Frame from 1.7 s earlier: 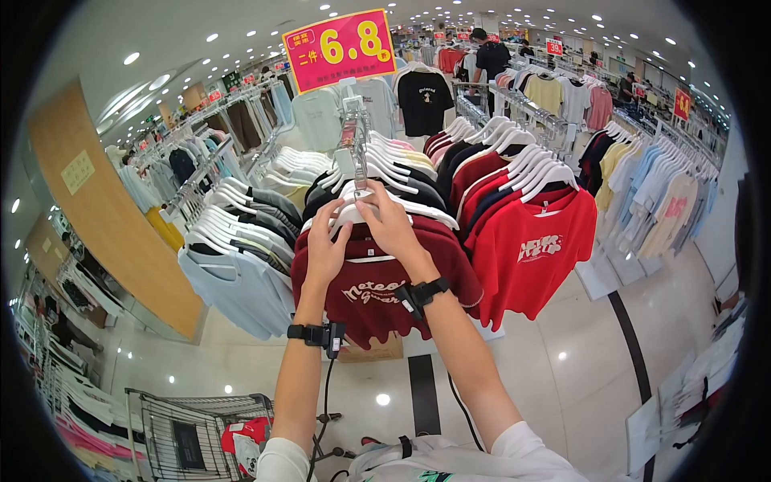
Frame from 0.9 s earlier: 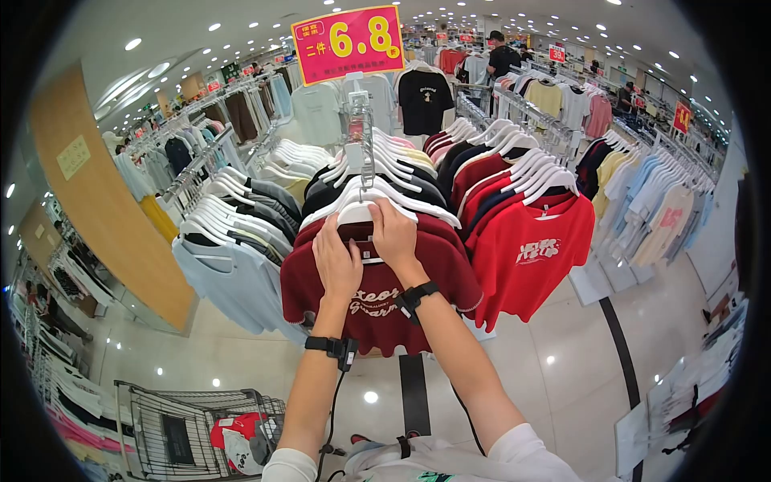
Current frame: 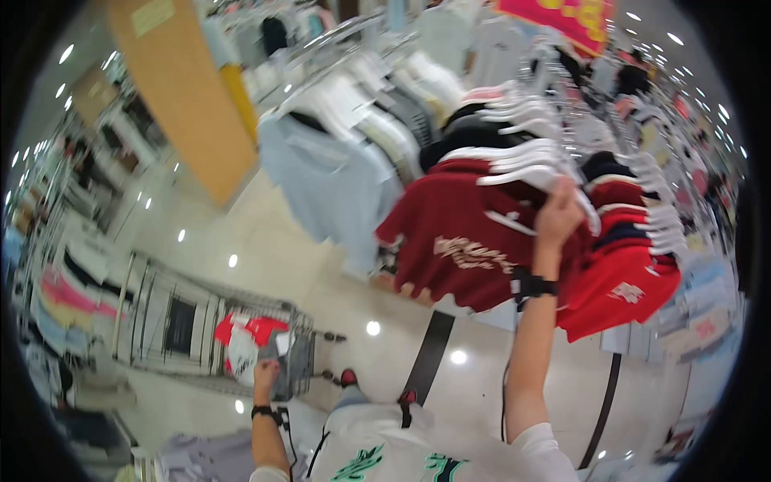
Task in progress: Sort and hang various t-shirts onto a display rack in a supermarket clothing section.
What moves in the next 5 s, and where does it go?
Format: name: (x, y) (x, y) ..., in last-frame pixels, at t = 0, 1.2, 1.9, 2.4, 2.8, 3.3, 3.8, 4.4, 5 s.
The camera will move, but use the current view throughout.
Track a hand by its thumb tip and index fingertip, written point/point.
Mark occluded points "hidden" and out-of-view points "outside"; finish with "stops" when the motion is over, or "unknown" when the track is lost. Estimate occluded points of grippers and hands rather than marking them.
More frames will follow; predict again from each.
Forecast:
dark gray t-shirt: (277, 353) (275, 372) (248, 364) (235, 341) (362, 348) (468, 336) (453, 325) (435, 338) (424, 362)
left hand: (272, 367)/(272, 364) (264, 382)/(255, 377) (221, 357)/(223, 363) (202, 312)/(209, 316) (327, 311)/(332, 296) (414, 305)/(419, 303) (386, 296)/(388, 296) (376, 338)/(381, 306) (367, 337)/(369, 323)
right hand: (538, 177)/(540, 174) (554, 187)/(559, 184) (544, 185)/(549, 180) (521, 201)/(535, 188) (409, 387)/(417, 347) (528, 357)/(521, 341) (525, 326)/(520, 306) (511, 309)/(512, 290) (475, 363)/(466, 345)

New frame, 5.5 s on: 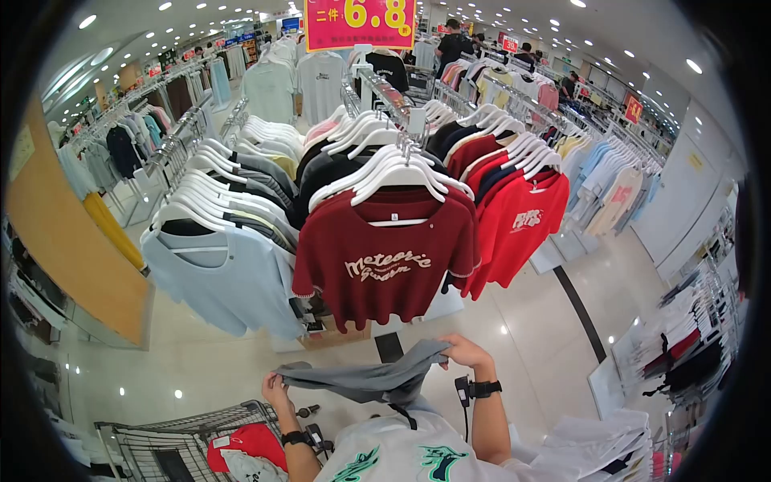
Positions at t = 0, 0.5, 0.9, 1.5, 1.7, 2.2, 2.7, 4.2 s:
dark gray t-shirt: (367, 380) (357, 375) (346, 378) (305, 391) (302, 389) (328, 402) (340, 390) (382, 369)
white plastic hanger: hidden hidden hidden hidden (403, 163) (405, 163) (454, 133) (425, 366)
left hand: (279, 373)/(275, 369) (281, 370)/(274, 365) (263, 376)/(259, 370) (290, 371)/(286, 370) (287, 376)/(282, 375) (299, 381)/(294, 379) (315, 376)/(311, 372) (346, 343)/(345, 335)
right hand: (438, 351)/(432, 355) (426, 361)/(422, 363) (430, 367)/(425, 370) (462, 220)/(459, 220) (463, 177)/(466, 172) (453, 182)/(459, 185) (494, 156)/(497, 157) (433, 357)/(421, 371)

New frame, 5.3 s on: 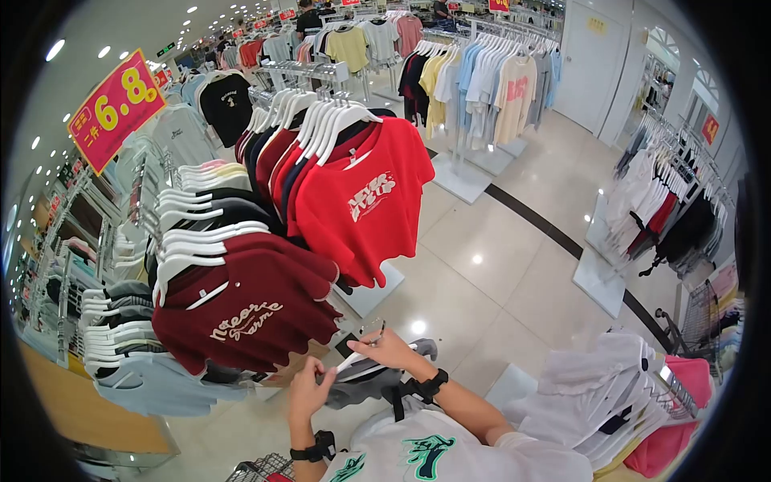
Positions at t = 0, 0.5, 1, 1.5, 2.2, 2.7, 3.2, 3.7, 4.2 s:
dark gray t-shirt: (367, 380) (367, 367) (302, 365) (249, 341) (240, 330) (235, 303) (260, 310) stops
white plastic hanger: (355, 357) (353, 316) (234, 302) (175, 268) (164, 260) (181, 258) stops
left hand: (331, 369)/(319, 370) (328, 356)/(320, 359) (223, 350)/(221, 354) (162, 309)/(164, 313) (163, 233)/(161, 240) (175, 236)/(150, 240) unknown
right hand: (349, 341)/(360, 349) (396, 303)/(393, 297) (300, 291)/(306, 287) (230, 258)/(240, 256) (207, 264)/(212, 260) (269, 304)/(223, 305) unknown

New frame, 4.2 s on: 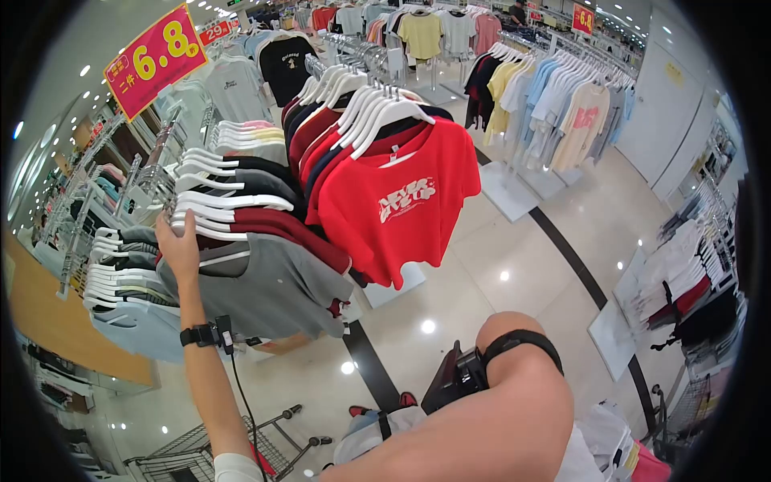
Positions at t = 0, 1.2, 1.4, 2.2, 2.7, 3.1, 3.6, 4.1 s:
left hand: (188, 209)/(168, 206) (277, 454)/(281, 457) (272, 451)/(276, 454) (244, 455)/(249, 457) (252, 446)/(256, 449) (277, 438)/(281, 440) (294, 438)/(298, 439) (262, 461)/(267, 462)
right hand: outside (399, 412)/(400, 415) (370, 408)/(372, 411) (350, 415)/(352, 410) (352, 405)/(356, 408) (384, 382)/(386, 386) (363, 351)/(359, 354) (389, 400)/(391, 403)

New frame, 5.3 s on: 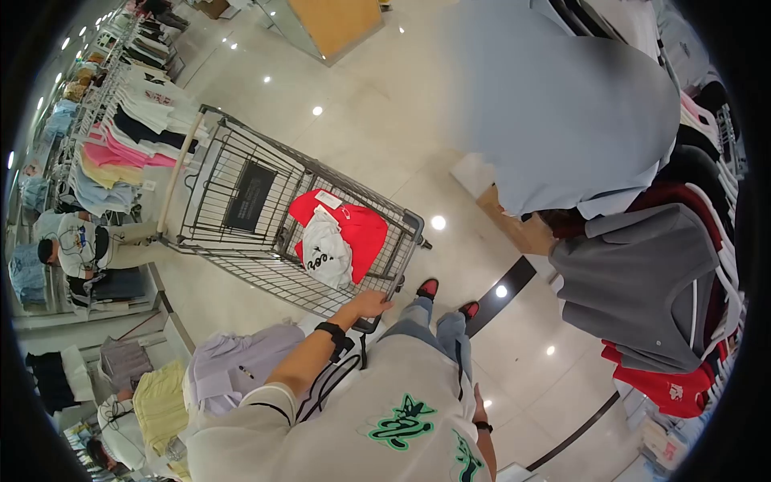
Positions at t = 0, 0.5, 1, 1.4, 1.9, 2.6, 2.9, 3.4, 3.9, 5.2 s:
light gray printed t-shirt: (325, 249) (328, 249) (332, 252) (330, 283) (378, 267) (594, 348) (604, 363) (624, 373) (624, 369) (566, 366)
left hand: (394, 303)/(380, 302) (335, 268)/(318, 259) (342, 264)/(333, 256) (345, 268)/(338, 257) (407, 271)/(399, 263) (618, 359)/(611, 348) (624, 372)/(619, 362) (645, 386)/(642, 376) (640, 367)/(637, 360) (568, 344)/(573, 340)
right hand: (478, 385)/(466, 388) (462, 361)/(468, 376) (459, 345)/(468, 355) (467, 364)/(469, 365) (500, 395)/(487, 411) (525, 383)/(520, 380) (528, 378)/(519, 378) (624, 409)/(633, 380) (640, 399)/(643, 394) (589, 404)/(592, 393)

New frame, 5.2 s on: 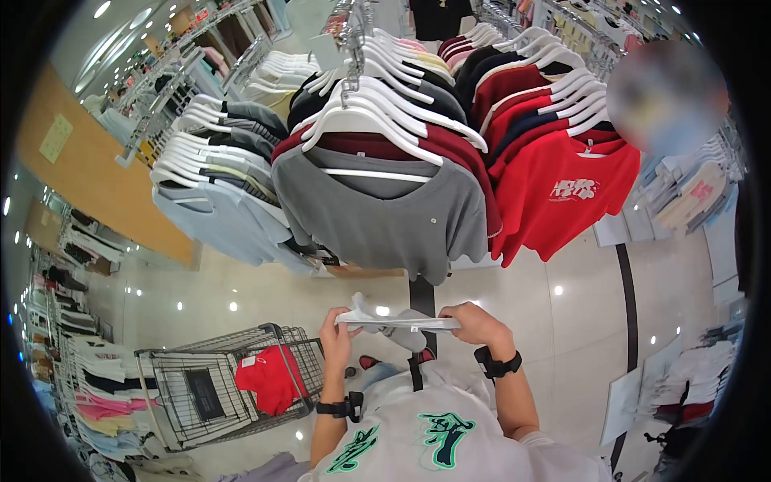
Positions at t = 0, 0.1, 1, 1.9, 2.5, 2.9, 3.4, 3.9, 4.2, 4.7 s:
light gray printed t-shirt: (395, 325) (396, 319) (358, 330) (358, 337) (371, 336) (352, 340) (364, 339) (380, 311) (358, 318) (315, 319)
white plastic hanger: hidden hidden (384, 101) (559, 240) (450, 268) (390, 317) (384, 317) (397, 317) (369, 309) (323, 300)
left hand: (346, 315)/(349, 309) (344, 311)/(348, 307) (319, 324)/(317, 319) (333, 328)/(330, 328) (338, 298)/(329, 305) (288, 315)/(288, 320) (326, 319)/(317, 316) (374, 322)/(354, 319) (339, 321)/(329, 314) (281, 307)/(274, 302)
right hand: (453, 327)/(442, 317) (453, 323)/(445, 312) (454, 136)/(455, 127) (576, 251)/(562, 251) (492, 273)/(470, 297) (403, 303)/(408, 323) (391, 312)/(397, 320) (403, 298)/(412, 311) (385, 305)/(384, 295) (362, 316)/(365, 304)

